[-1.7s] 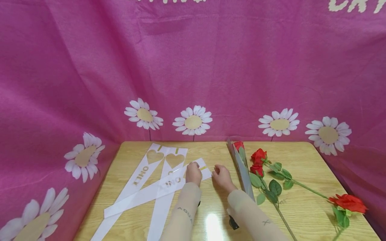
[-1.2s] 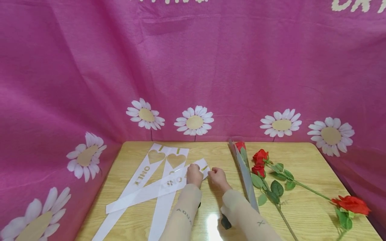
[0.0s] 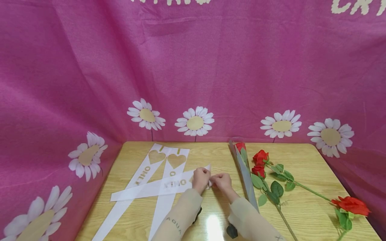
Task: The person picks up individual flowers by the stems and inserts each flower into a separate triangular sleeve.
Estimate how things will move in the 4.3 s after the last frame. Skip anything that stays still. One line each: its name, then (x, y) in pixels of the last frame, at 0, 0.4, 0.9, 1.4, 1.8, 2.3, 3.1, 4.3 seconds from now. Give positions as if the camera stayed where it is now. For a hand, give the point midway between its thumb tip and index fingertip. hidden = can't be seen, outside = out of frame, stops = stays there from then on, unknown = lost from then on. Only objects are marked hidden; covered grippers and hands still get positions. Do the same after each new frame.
white triangular flower sleeve with heart window: (166, 187) (169, 187) (175, 186) (179, 183) (180, 184) (179, 188) stops
red rose with leafy stem: (273, 198) (273, 198) (273, 198) (273, 198) (273, 198) (273, 198) (273, 197) (272, 190)
left hand: (211, 171) (214, 172) (213, 172) (214, 172) (216, 176) stops
right hand: (212, 176) (217, 173) (225, 172) (228, 175) (228, 179) (244, 168) (264, 179) (266, 172)

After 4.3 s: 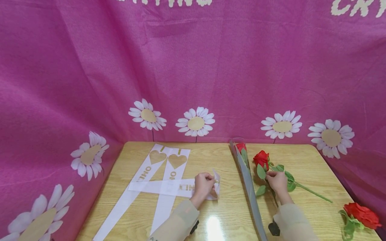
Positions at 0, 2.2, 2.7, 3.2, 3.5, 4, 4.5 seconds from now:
red rose with leafy stem: (273, 191) hidden hidden hidden (263, 158) (254, 160) (246, 162)
left hand: (216, 178) (217, 179) (218, 179) (218, 179) (220, 179) (223, 178) (224, 174)

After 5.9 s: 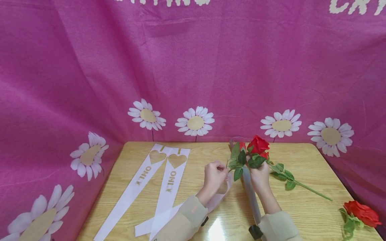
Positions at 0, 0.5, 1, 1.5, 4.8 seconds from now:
white triangular flower sleeve with heart window: (188, 206) (196, 206) (204, 206) (208, 204) (198, 200)
red rose with leafy stem: (239, 165) (237, 165) (236, 165) (233, 168) (230, 177)
right hand: (247, 153) (245, 152) (243, 156) (239, 158) unknown

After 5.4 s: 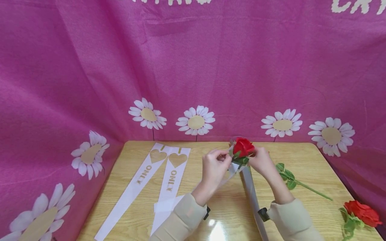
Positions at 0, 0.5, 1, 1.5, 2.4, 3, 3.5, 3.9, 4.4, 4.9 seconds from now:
white triangular flower sleeve with heart window: (205, 191) (217, 179) (225, 169) (219, 169) (216, 172) (211, 166) (211, 166) (211, 166) (218, 172) (219, 171)
red rose with leafy stem: (232, 167) (230, 159) (230, 152) (228, 154) (225, 156) (220, 157) (220, 157) (220, 158) (228, 166) (232, 166)
left hand: (229, 152) (225, 143) (223, 139) (223, 137) (224, 135) (227, 134) (227, 134) (228, 135) (239, 142) (246, 148)
right hand: (246, 155) (242, 145) (242, 139) (243, 130) (229, 151) (232, 153) (234, 152) (242, 157) (222, 172) (224, 173)

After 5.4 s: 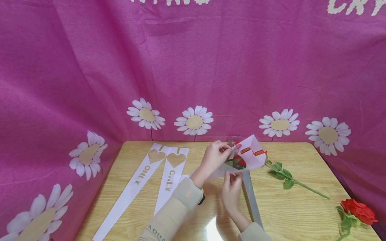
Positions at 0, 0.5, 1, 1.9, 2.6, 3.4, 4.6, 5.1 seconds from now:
white triangular flower sleeve with heart window: (220, 169) (217, 166) (221, 171) (227, 181) (226, 184) stops
red rose with leafy stem: (228, 164) (224, 159) (223, 158) (224, 168) (224, 172) stops
left hand: (231, 148) (216, 153) (217, 158) (219, 170) (219, 173) (216, 173) (175, 169) (174, 170)
right hand: (230, 168) (236, 159) (233, 151) (232, 162) (229, 170) (228, 169) (183, 177) (182, 176)

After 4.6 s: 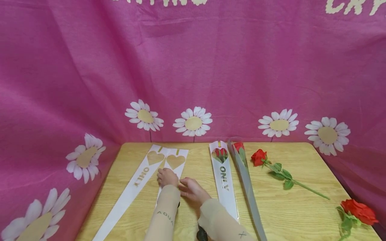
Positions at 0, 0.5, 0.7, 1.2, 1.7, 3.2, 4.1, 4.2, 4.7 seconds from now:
white triangular flower sleeve with heart window: (168, 186) (168, 186) (169, 186) (178, 186) (183, 185) (187, 198) (184, 202) stops
left hand: (174, 171) (173, 171) (176, 172) (184, 169) (189, 170) (218, 167) (217, 174) stops
right hand: (183, 178) (182, 177) (182, 176) (188, 177) (202, 162) (225, 173) (227, 175) (228, 175) (230, 177)

